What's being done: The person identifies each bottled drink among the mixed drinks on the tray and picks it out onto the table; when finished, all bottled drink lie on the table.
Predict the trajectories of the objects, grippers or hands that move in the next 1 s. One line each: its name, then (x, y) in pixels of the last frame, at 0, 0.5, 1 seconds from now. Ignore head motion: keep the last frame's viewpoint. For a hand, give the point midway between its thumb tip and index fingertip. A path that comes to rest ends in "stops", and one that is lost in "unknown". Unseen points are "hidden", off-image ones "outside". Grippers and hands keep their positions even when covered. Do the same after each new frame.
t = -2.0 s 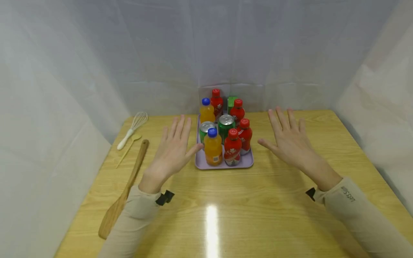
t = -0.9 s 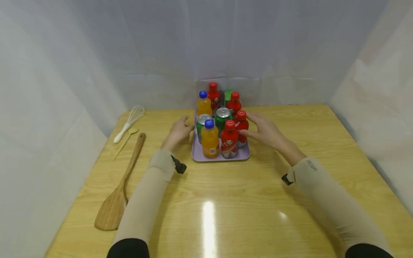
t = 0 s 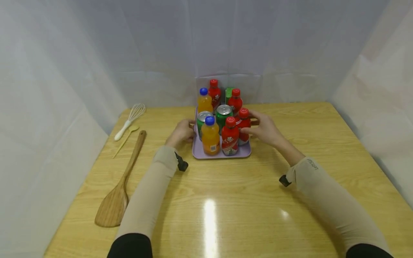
red bottle with red cap: (244, 127) (244, 126) (249, 117)
right hand: (234, 122) (237, 119) (244, 111)

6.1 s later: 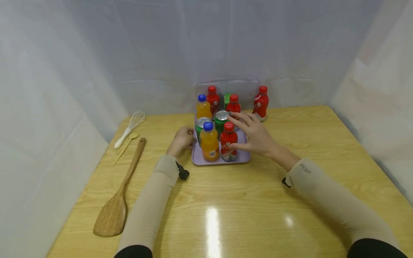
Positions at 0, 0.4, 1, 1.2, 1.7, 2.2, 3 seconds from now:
red bottle with red cap: (228, 143) (228, 143) (228, 143) (228, 143) (227, 140) (230, 135) (238, 126)

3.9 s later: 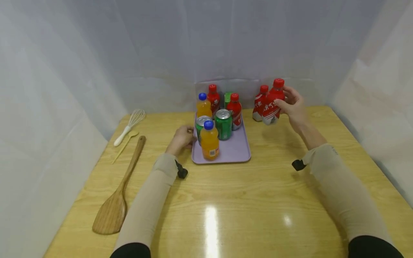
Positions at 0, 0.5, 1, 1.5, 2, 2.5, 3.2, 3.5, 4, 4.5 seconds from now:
right hand: (268, 94) (275, 92) (274, 93) (274, 95) (274, 95) (275, 94) (244, 99) (224, 110) (206, 130) (205, 134)

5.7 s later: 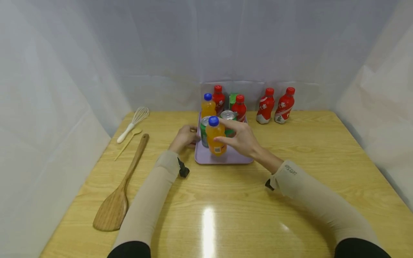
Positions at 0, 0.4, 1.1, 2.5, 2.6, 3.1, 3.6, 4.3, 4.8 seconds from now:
orange drink bottle with blue cap: (216, 137) (216, 136) (218, 136) (278, 117) (283, 115) (297, 111) (302, 109) stops
right hand: (210, 129) (209, 128) (214, 126) (274, 107) (277, 107) (290, 101) (295, 98) (296, 98) (300, 96)

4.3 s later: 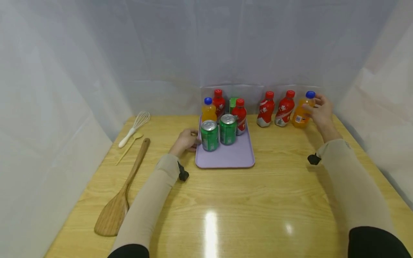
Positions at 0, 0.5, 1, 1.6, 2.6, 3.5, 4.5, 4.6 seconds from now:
red bottle with red cap: (240, 117) (240, 117) (240, 117) (240, 117) (240, 117) (243, 115) (246, 111) (246, 110)
right hand: (297, 100) (301, 98) (304, 89) (258, 96) (234, 112) (236, 111) (240, 106) (240, 106)

